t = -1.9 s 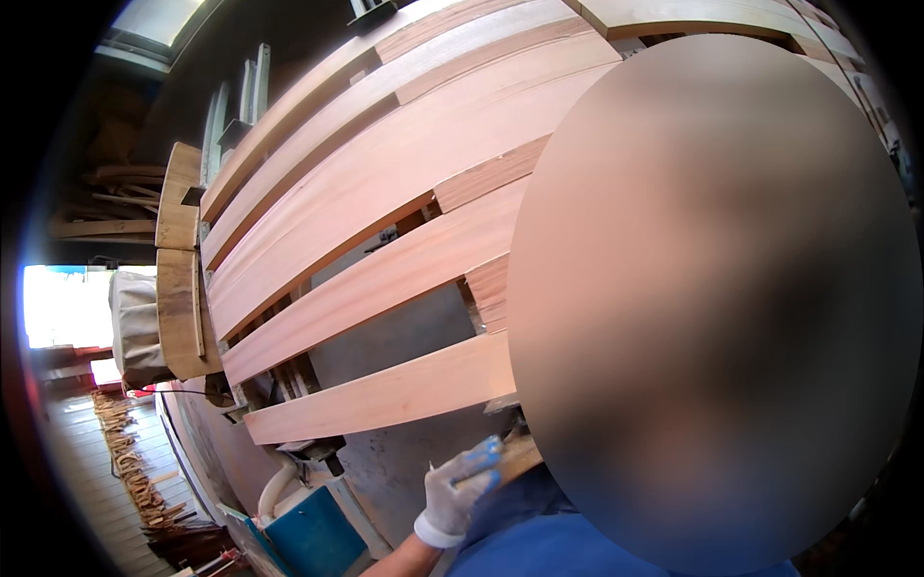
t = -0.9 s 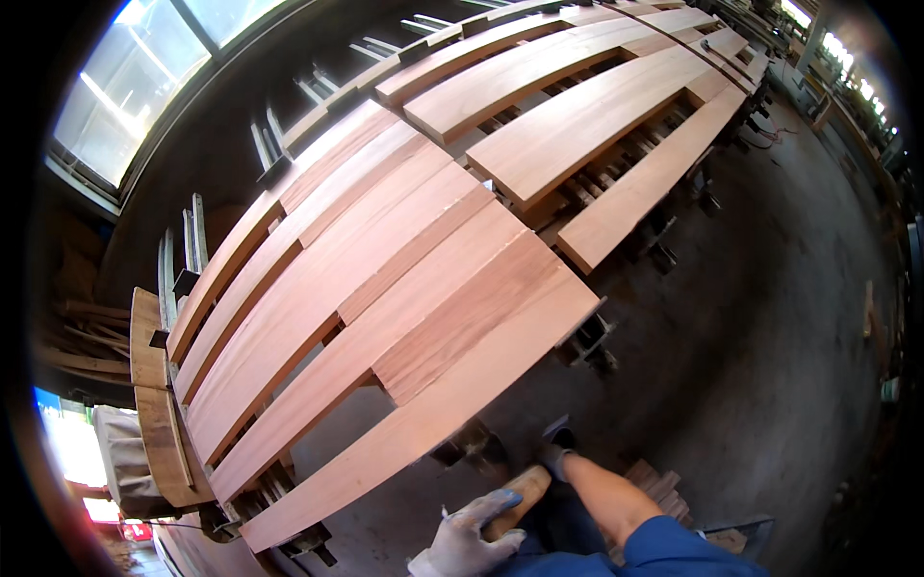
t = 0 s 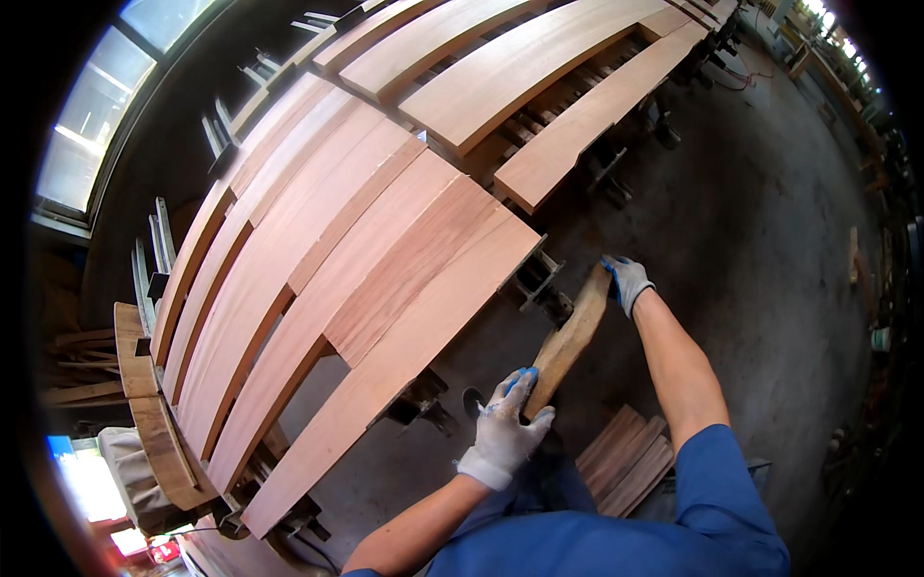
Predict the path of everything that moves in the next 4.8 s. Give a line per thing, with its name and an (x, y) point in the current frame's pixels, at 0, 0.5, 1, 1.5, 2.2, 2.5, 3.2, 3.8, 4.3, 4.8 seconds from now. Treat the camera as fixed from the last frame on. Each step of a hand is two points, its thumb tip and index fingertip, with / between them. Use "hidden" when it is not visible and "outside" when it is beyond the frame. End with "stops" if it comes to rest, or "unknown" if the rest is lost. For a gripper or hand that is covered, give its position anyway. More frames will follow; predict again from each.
wooden clamp wrench handle: (575, 335) (552, 309) (542, 329) (552, 328) (577, 272) (523, 323) (554, 292) (525, 335) (541, 319) (547, 306)
left hand: (550, 411)/(530, 373) (542, 381)/(511, 339) (497, 315)/(485, 267) (502, 301)/(508, 259) (482, 308)/(486, 270) (478, 306)/(482, 268) (473, 308)/(487, 270) (477, 305)/(490, 271) (474, 298)/(486, 267) (475, 296)/(484, 268)
right hand: (602, 254)/(603, 256) (572, 258)/(575, 250) (583, 285)/(570, 268) (603, 275)/(570, 268) (594, 279)/(564, 268) (575, 306)/(528, 302) (553, 307)/(516, 318) (604, 284)/(555, 286) (574, 282)/(548, 280) (558, 312)/(525, 303)

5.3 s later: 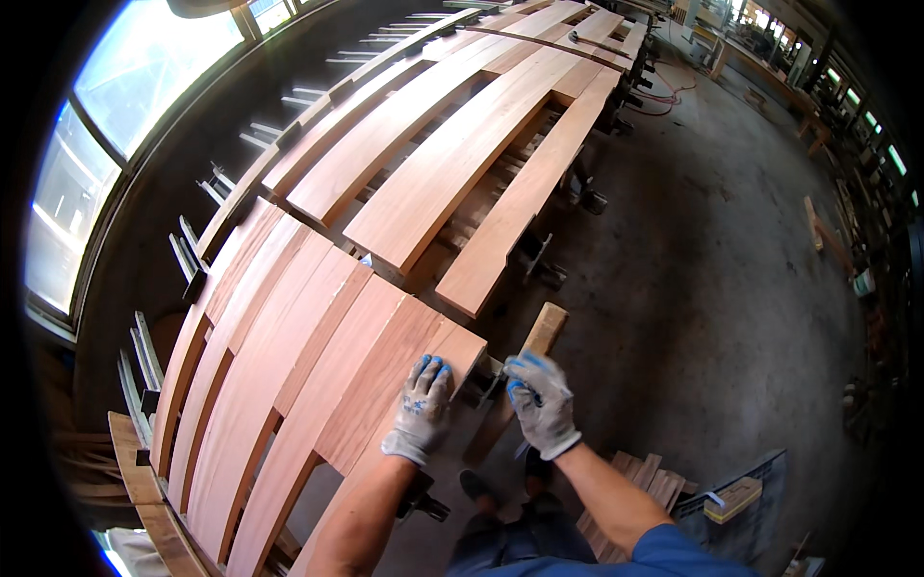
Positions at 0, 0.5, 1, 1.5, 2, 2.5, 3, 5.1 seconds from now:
wooden clamp wrench handle: (521, 368) (516, 421) (523, 405) (512, 413) (498, 423) (520, 390) (530, 400) (529, 440)
left hand: (441, 397)/(447, 370) (455, 395)/(460, 364) (459, 402)/(456, 371) (569, 381)/(565, 357) (600, 311)/(590, 278) (513, 453)/(487, 423) (500, 443)/(485, 430) (482, 456)/(476, 446)
right hand: (519, 377)/(520, 356) (545, 341)/(542, 335) (535, 343)/(533, 339) (515, 393)/(514, 391) (526, 420)/(525, 419) (534, 336)/(537, 326) (527, 346)/(553, 342) (526, 368)/(528, 368)

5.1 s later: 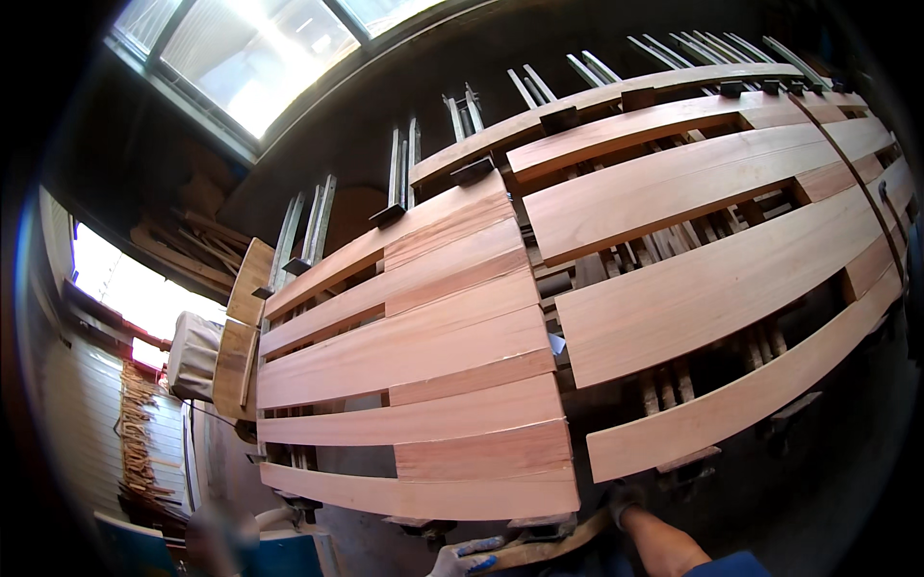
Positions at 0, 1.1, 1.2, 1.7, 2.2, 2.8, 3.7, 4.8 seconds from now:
wooden clamp wrench handle: (546, 550) (573, 531) hidden hidden hidden hidden hidden (450, 559)
left hand: (493, 556)/(501, 540) (531, 563)/(539, 550) (531, 560)/(538, 548) (550, 566)/(553, 550) (576, 563)/(576, 549) (576, 570)/(586, 554) outside/(611, 573) (387, 568)/(385, 549)
right hand: (613, 485)/(616, 482) (584, 492)/(576, 496) (581, 493)/(573, 497) (565, 469)/(559, 474) (563, 468)/(559, 472) (559, 471)/(556, 476) (563, 508)/(561, 511) (530, 515)/(531, 517)

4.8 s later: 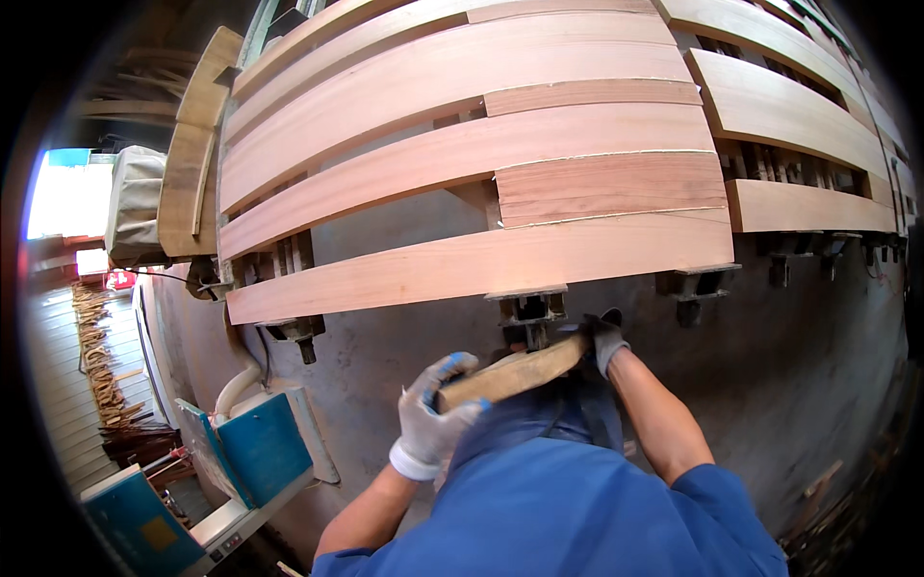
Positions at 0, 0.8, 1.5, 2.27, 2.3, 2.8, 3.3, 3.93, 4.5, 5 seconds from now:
wooden clamp wrench handle: (520, 372) (532, 360) (533, 358) (527, 375) (527, 376) (540, 347) (559, 339) (557, 342) (546, 345) (542, 337)
left hand: (478, 398)/(467, 364) (528, 380)/(531, 365) (562, 380)/(581, 352) (636, 355)/(650, 328) (639, 354)/(651, 327) (676, 352)/(665, 292) (511, 349)/(509, 305) (501, 351)/(500, 328) (467, 353)/(468, 341) (473, 352)/(469, 337)
right hand: (584, 312)/(578, 317) (543, 311)/(537, 320) (517, 314)/(513, 323) (510, 337)/(506, 345) (511, 340)/(508, 347) (594, 319)/(571, 326) (610, 368)/(627, 328) (613, 361)/(625, 332) (613, 354)/(620, 325) (609, 346)/(614, 319)

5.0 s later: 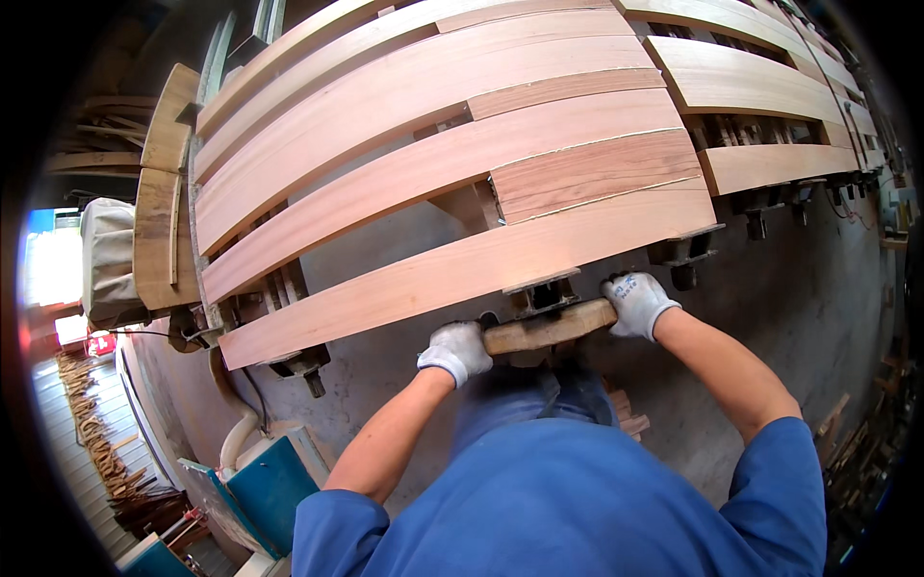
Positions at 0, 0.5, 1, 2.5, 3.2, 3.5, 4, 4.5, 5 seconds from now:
wooden clamp wrench handle: (549, 329) (548, 342) (561, 379) (677, 296) (657, 315) (704, 316) (794, 301) (759, 394) (798, 336)
left hand: (484, 355)/(477, 342) (476, 363)/(474, 355) (511, 416)/(504, 397) (639, 300)/(635, 285) (632, 340)/(629, 322) (666, 328)/(656, 305) (788, 285)/(798, 268) (837, 252)/(836, 251) (851, 231)/(848, 231)
right hand: (613, 325)/(613, 299) (608, 339)/(606, 310) (623, 368)/(620, 344) (725, 290)/(726, 285) (707, 305)/(705, 301) (759, 323)/(755, 318) (798, 348)/(795, 344) (750, 417)/(745, 418) (798, 348)/(793, 358)

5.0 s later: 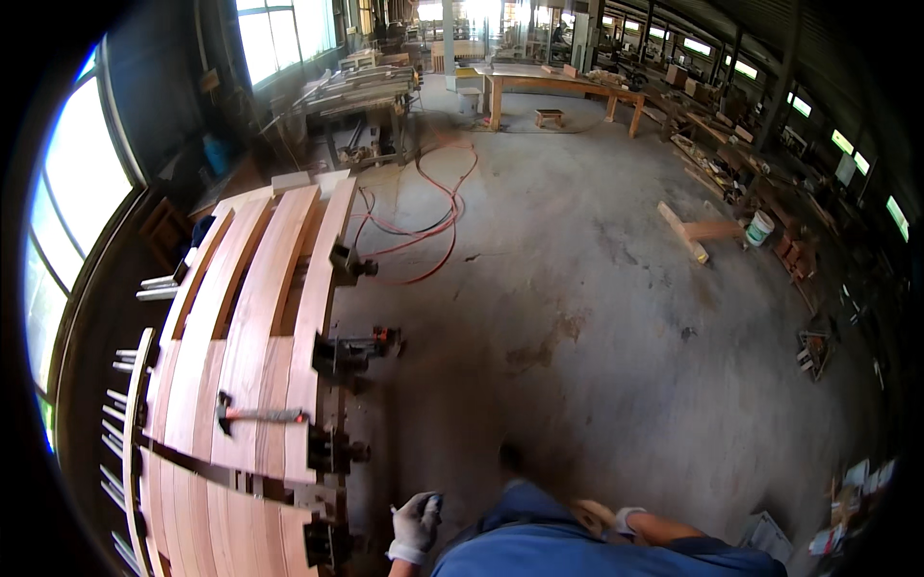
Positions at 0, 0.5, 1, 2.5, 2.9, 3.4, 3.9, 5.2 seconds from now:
wooden clamp wrench handle: (592, 515) (487, 307) (407, 279) (406, 280) (405, 281) (407, 268) (403, 263) (397, 298)
left hand: (437, 501)/(438, 499) (426, 405)/(423, 405) (383, 338)/(381, 333) (418, 311)/(397, 317) (406, 316)/(389, 306) (415, 318)/(401, 317) (409, 311)/(390, 311) (321, 297)/(295, 304)
right hand: (607, 535)/(618, 530) (499, 339)/(508, 342) (411, 298)/(421, 306) (401, 313)/(409, 317) (405, 251)/(401, 270) (392, 257)/(399, 255) (391, 254)/(397, 256) (385, 254)/(372, 275)

